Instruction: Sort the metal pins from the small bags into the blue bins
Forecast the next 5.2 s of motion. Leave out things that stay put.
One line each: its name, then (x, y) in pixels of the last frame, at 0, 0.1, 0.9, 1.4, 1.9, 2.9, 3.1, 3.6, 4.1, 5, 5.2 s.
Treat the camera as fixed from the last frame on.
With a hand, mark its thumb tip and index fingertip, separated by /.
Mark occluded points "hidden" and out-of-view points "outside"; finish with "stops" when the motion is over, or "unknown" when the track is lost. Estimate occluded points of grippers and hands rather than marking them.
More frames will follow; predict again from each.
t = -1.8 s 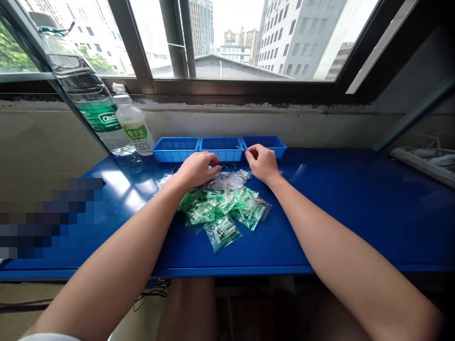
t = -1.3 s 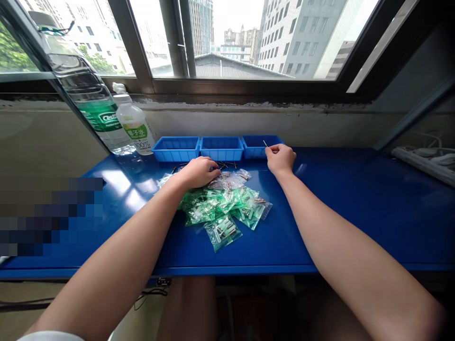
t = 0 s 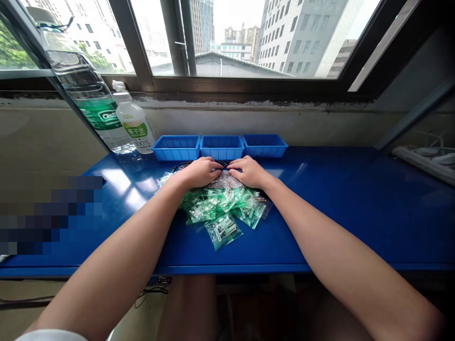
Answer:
thin dark metal pin: hidden hidden (227, 167) (226, 162) (228, 161) (267, 141) (268, 141) hidden hidden hidden hidden
left hand: (222, 171)/(224, 168) (223, 171)/(224, 169) (223, 172)/(226, 170) (223, 164)/(222, 167) (225, 162)/(221, 168) (223, 171)/(221, 170) stops
right hand: (230, 170)/(225, 169) (230, 170)/(225, 171) (232, 169)/(228, 172) (233, 158)/(230, 161) (232, 161)/(227, 160) (270, 145)/(269, 149) (270, 145)/(269, 149) (254, 147)/(256, 152) (239, 163)/(241, 164) (232, 169)/(228, 167) (233, 168)/(229, 170)

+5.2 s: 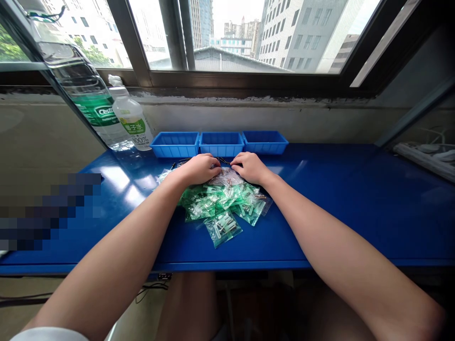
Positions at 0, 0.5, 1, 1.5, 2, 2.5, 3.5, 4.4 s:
thin dark metal pin: hidden hidden (234, 166) (228, 158) (228, 157) (228, 158) (263, 141) hidden
left hand: (223, 168)/(222, 169) (223, 169)/(222, 169) (222, 169)/(221, 168) (223, 164)/(223, 161) (234, 165)/(232, 163) (225, 158)/(222, 158) (225, 166)/(223, 165) (226, 171)/(229, 170)
right hand: (233, 166)/(229, 167) (234, 166)/(231, 164) (235, 165)/(235, 168) (232, 153)/(234, 158) (222, 159)/(231, 154) (230, 157)/(231, 162) (268, 142)/(267, 146) (229, 168)/(225, 163)

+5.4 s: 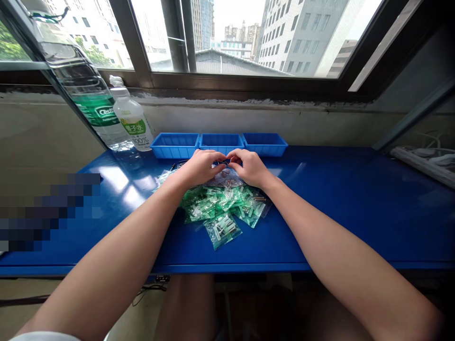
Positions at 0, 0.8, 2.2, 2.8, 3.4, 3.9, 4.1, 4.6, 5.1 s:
left hand: (226, 166)/(228, 162) (222, 157)/(223, 162) (222, 170)/(221, 171) (222, 170)/(223, 172) (223, 170)/(223, 172) stops
right hand: (230, 164)/(225, 160) (230, 159)/(228, 162) (257, 145)/(257, 149) (228, 171)/(225, 169) (234, 166)/(230, 169) (228, 169)/(222, 167) (228, 169)/(222, 170) (230, 167)/(226, 168) (237, 165)/(237, 165)

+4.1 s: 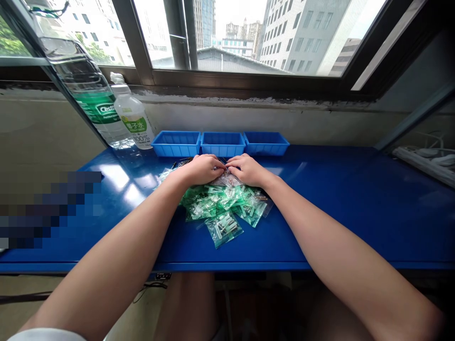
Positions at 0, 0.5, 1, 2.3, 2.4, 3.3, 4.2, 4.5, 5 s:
thin dark metal pin: hidden hidden (236, 162) (250, 140) (259, 138) hidden hidden hidden hidden
left hand: (224, 170)/(227, 172) (224, 171)/(228, 172) (225, 171)/(227, 172) (220, 162)/(218, 160) (220, 163)/(217, 160) (222, 167)/(224, 165) (220, 158)/(213, 156) (218, 160)/(207, 162) (224, 164)/(215, 166)
right hand: (229, 168)/(223, 169) (231, 166)/(227, 167) (239, 164)/(238, 164) (255, 145)/(252, 149) (263, 143)/(261, 147) (243, 151)/(242, 153) (233, 163)/(233, 158) stops

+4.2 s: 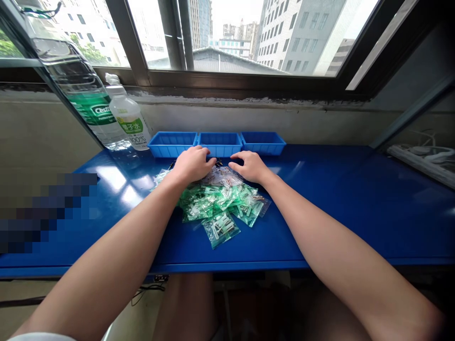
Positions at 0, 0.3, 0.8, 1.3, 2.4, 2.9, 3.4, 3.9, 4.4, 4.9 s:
thin dark metal pin: hidden hidden hidden hidden (225, 158) (226, 158) (227, 158) (221, 156) (256, 141) hidden
left hand: (216, 158)/(210, 157) (215, 161)/(204, 163) (221, 164)/(212, 166) (225, 169)/(229, 164) (221, 160)/(224, 165) (227, 161)/(226, 160) (225, 156)/(222, 163) (218, 152)/(211, 161) (220, 159)/(216, 162) (223, 168)/(219, 168)
right hand: (230, 163)/(230, 158) (230, 164)/(230, 159) (228, 165)/(228, 159) (226, 166)/(221, 163) (228, 153)/(223, 152) (224, 150)/(225, 151) (224, 163)/(222, 150) (226, 161)/(221, 160) (260, 142)/(259, 145) (249, 144)/(250, 149)

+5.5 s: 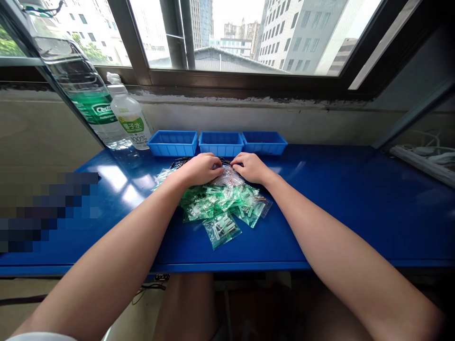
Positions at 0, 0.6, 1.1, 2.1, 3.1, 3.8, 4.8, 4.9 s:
thin dark metal pin: hidden (237, 164) (224, 160) (226, 159) hidden hidden hidden hidden
left hand: (225, 169)/(223, 168) (225, 169)/(223, 168) (221, 160)/(225, 161) (222, 158)/(218, 166) (219, 165)/(216, 167) (221, 166)/(219, 168) (216, 156)/(215, 158) (207, 144)/(207, 147)
right hand: (234, 165)/(229, 167) (238, 164)/(238, 166) (228, 159)/(227, 163) (232, 160)/(230, 163) (264, 139)/(263, 145) (233, 163)/(231, 164) (237, 163)/(235, 165) (237, 163)/(235, 165)

